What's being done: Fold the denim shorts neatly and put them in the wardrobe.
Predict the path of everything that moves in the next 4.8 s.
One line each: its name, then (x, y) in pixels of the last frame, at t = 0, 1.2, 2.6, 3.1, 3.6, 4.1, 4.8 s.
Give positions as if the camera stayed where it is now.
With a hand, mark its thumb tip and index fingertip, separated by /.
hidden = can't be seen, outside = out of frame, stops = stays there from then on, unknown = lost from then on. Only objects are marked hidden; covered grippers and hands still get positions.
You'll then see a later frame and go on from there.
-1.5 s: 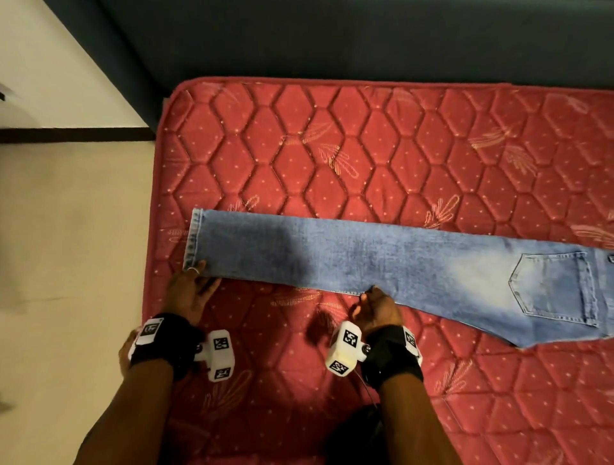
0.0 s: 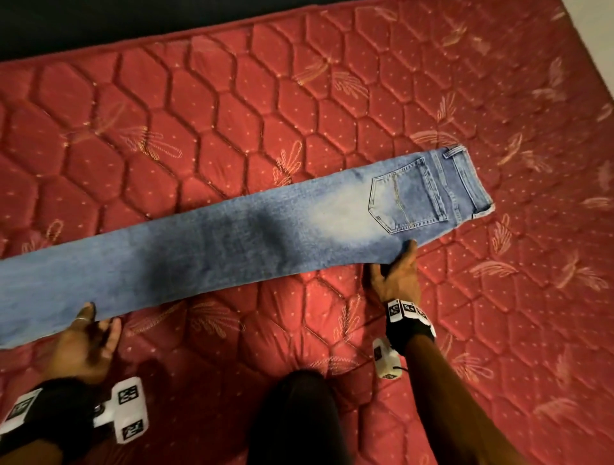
light blue denim jeans: (249, 240) (249, 240) (243, 237) (306, 226) (305, 226) (305, 226) (300, 230)
left hand: (95, 301)/(105, 296) (23, 331)/(32, 328) (133, 272)/(121, 227) (181, 273)/(158, 234) (194, 281)/(170, 242) (197, 272)/(167, 228) (149, 274)/(135, 229)
right hand: (375, 258)/(413, 246) (209, 241)/(228, 213) (122, 220)/(116, 232) (222, 244)/(233, 244) (211, 238)/(229, 212) (205, 247)/(223, 218) (201, 259)/(222, 232)

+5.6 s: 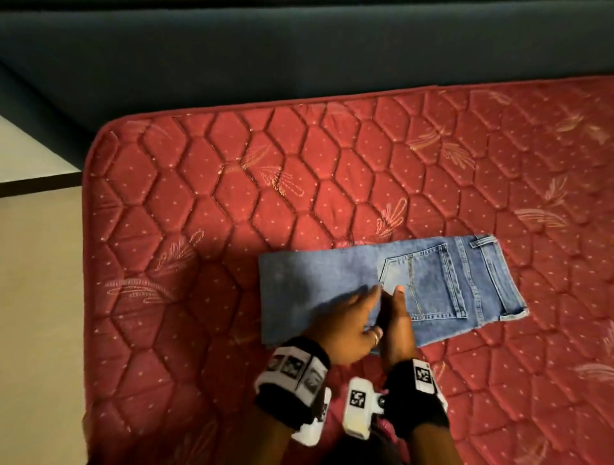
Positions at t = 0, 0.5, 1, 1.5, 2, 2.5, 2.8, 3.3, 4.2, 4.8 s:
light blue denim jeans: (384, 288) (387, 291) (385, 291) (379, 292) (379, 294) (453, 277) (441, 282) (449, 281) (450, 281) (403, 285)
left hand: (375, 331)/(372, 289) (308, 327)/(297, 282) (300, 334)/(285, 272) (303, 339)/(289, 270) (283, 299)/(242, 272) (471, 279)/(465, 244) (434, 327)/(421, 290) (441, 340)/(429, 317) (431, 320)/(424, 255) (376, 312)/(348, 290)
right hand: (391, 285)/(364, 289) (353, 284)/(351, 292) (345, 286)/(353, 294) (312, 283)/(331, 259) (323, 287)/(336, 266) (413, 319)/(439, 297) (477, 298)/(468, 301) (519, 293)/(525, 303) (487, 276)/(516, 269) (438, 279)/(442, 275)

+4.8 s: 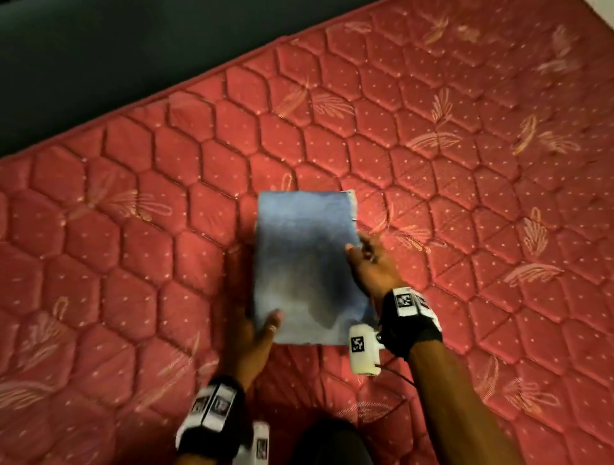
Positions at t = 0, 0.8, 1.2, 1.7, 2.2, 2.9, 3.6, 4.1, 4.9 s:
light blue denim jeans: (307, 268) (226, 325) (221, 329) (187, 352) outside hidden hidden hidden hidden
left hand: (282, 312)/(256, 294) (186, 364)/(183, 360) (175, 352)/(183, 346) (138, 368)/(146, 351) unknown
right hand: (343, 248)/(349, 240) (294, 340)/(301, 350) (266, 307)/(278, 316) (230, 331)/(235, 320) outside unknown

